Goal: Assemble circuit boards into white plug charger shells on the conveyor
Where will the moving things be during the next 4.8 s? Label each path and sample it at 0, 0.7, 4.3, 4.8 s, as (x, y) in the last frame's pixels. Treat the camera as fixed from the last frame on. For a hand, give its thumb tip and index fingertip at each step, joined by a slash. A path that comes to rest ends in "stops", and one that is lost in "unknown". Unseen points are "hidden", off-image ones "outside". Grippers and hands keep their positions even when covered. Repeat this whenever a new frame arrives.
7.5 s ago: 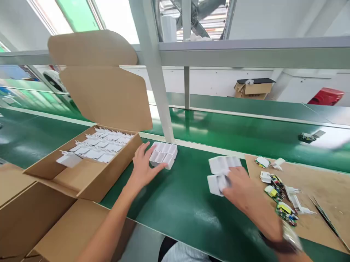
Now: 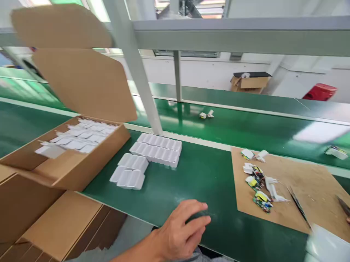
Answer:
batch of white charger shells: (327, 246) (147, 177) hidden hidden
left hand: (197, 226)/(208, 218) (104, 167)/(117, 159) unknown
right hand: (264, 215)/(260, 219) (147, 185)/(144, 180) outside unknown

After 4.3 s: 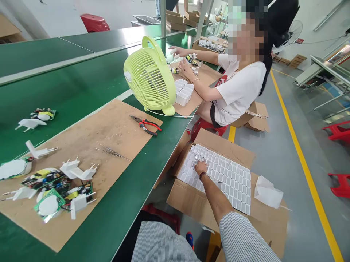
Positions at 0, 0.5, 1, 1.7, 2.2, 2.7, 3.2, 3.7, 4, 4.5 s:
batch of white charger shells: (196, 162) (168, 193) outside hidden hidden hidden hidden hidden hidden hidden

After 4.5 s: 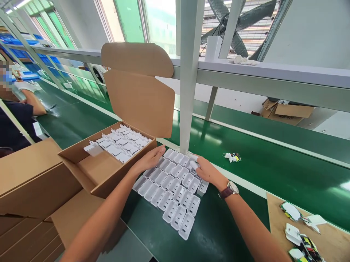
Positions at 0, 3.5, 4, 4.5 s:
single white charger shell: (203, 188) (224, 232) (237, 218) (233, 220)
left hand: (165, 149)/(166, 147) (228, 253)/(232, 247) (243, 234)/(244, 223) (235, 231)/(238, 209)
right hand: (200, 168)/(190, 164) outside outside (329, 233)/(308, 213)

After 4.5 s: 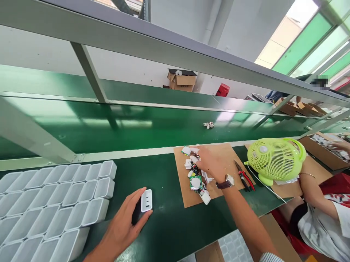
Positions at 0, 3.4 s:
single white charger shell: (146, 201) (145, 210)
left hand: (148, 209)/(146, 190) outside
right hand: (199, 160)/(191, 154) (81, 221)/(96, 188)

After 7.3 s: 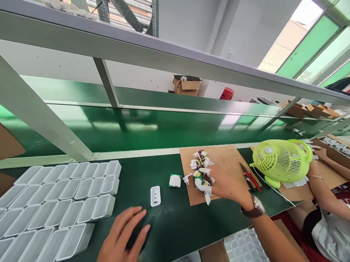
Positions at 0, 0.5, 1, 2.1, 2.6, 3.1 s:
circuit board with white plug: (176, 180) (176, 180) (175, 188) (164, 184) (161, 191) (160, 192)
right hand: (203, 184)/(201, 176) (208, 187)/(204, 187) (178, 186)/(172, 181) (171, 191)/(165, 178) (167, 200)/(161, 184) (167, 200)/(161, 182)

